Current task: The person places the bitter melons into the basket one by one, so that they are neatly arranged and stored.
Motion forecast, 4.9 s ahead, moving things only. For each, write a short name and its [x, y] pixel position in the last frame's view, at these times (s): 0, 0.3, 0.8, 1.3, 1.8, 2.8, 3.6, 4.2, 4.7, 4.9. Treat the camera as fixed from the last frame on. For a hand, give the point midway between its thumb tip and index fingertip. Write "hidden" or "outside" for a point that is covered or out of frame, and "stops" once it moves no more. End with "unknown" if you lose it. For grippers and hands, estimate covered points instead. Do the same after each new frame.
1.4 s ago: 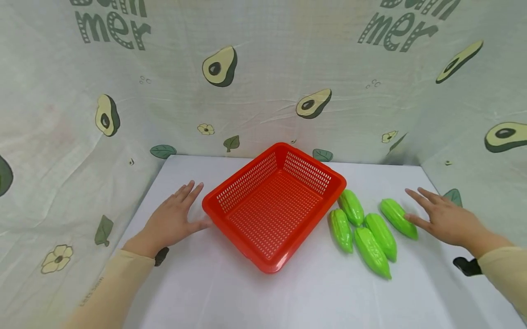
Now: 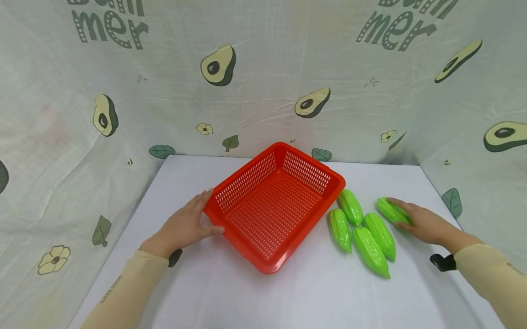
green bitter melon: [395, 214] [395, 213] [397, 211] [388, 181] [311, 175] [257, 219] [249, 228] stops
right hand: [396, 214] [392, 215] [395, 211] [386, 178] [307, 173] [250, 223] [242, 231] [242, 229] [267, 188] [296, 176]

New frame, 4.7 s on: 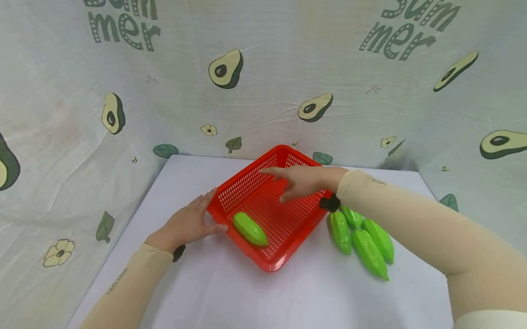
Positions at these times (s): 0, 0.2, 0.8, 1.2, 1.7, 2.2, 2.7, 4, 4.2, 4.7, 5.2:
green bitter melon: [380, 239] [380, 239] [380, 239] [380, 239] [380, 239] [380, 238] [380, 238] [390, 216] [389, 205] [364, 177] [315, 169]
right hand: [270, 188] [299, 177] [374, 202] [387, 226] [383, 237] [381, 239] [378, 238] [389, 216] [390, 206] [363, 177] [314, 169]

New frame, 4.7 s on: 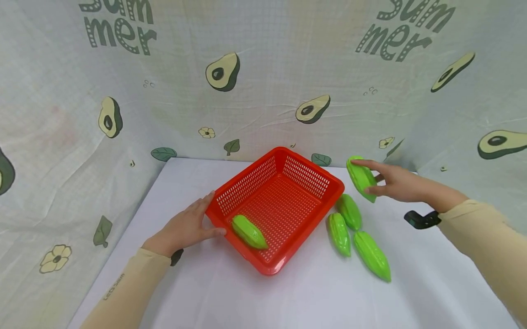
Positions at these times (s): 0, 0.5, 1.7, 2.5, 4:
green bitter melon: [361, 178] [312, 171] [267, 207] [263, 218] [261, 220]
right hand: [361, 178] [311, 171] [261, 210] [258, 222] [301, 173]

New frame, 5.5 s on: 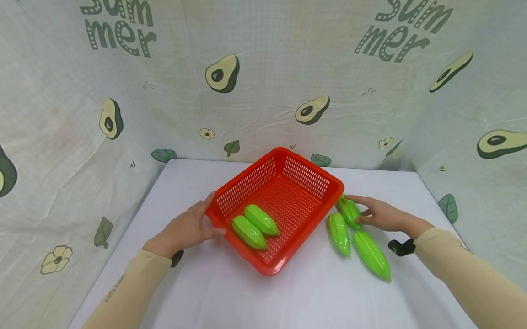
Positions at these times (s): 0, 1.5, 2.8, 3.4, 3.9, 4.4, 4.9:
green bitter melon: [350, 212] [355, 214] [379, 191] [347, 173] [302, 182] [280, 198] [273, 202]
right hand: [352, 212] [352, 214] [379, 189] [346, 173] [299, 183] [275, 201] [269, 207]

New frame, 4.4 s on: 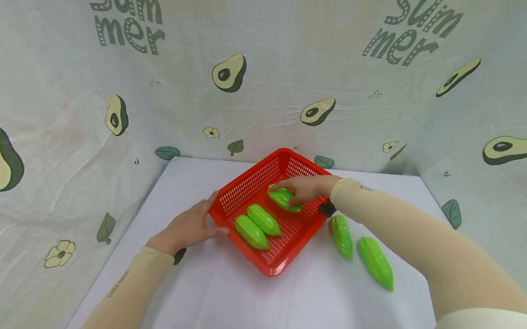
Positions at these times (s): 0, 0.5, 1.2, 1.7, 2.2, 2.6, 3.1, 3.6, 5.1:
green bitter melon: [284, 198] [277, 203] [274, 212] stops
right hand: [279, 201] [272, 208] [270, 213] [269, 213] [273, 198] [296, 185] [354, 201] [379, 236] [373, 265]

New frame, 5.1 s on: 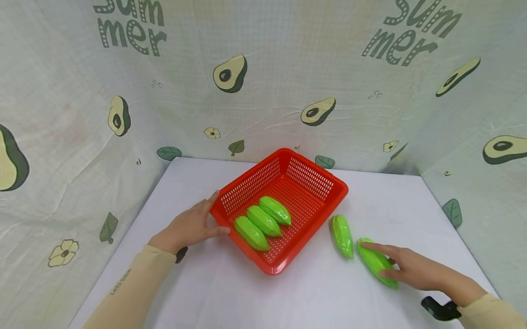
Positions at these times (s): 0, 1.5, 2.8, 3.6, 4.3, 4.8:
green bitter melon: [378, 262] [383, 223] [311, 171] [289, 187] [285, 199] [285, 201]
right hand: [373, 264] [385, 222] [309, 172] [284, 188] [281, 202] [281, 204]

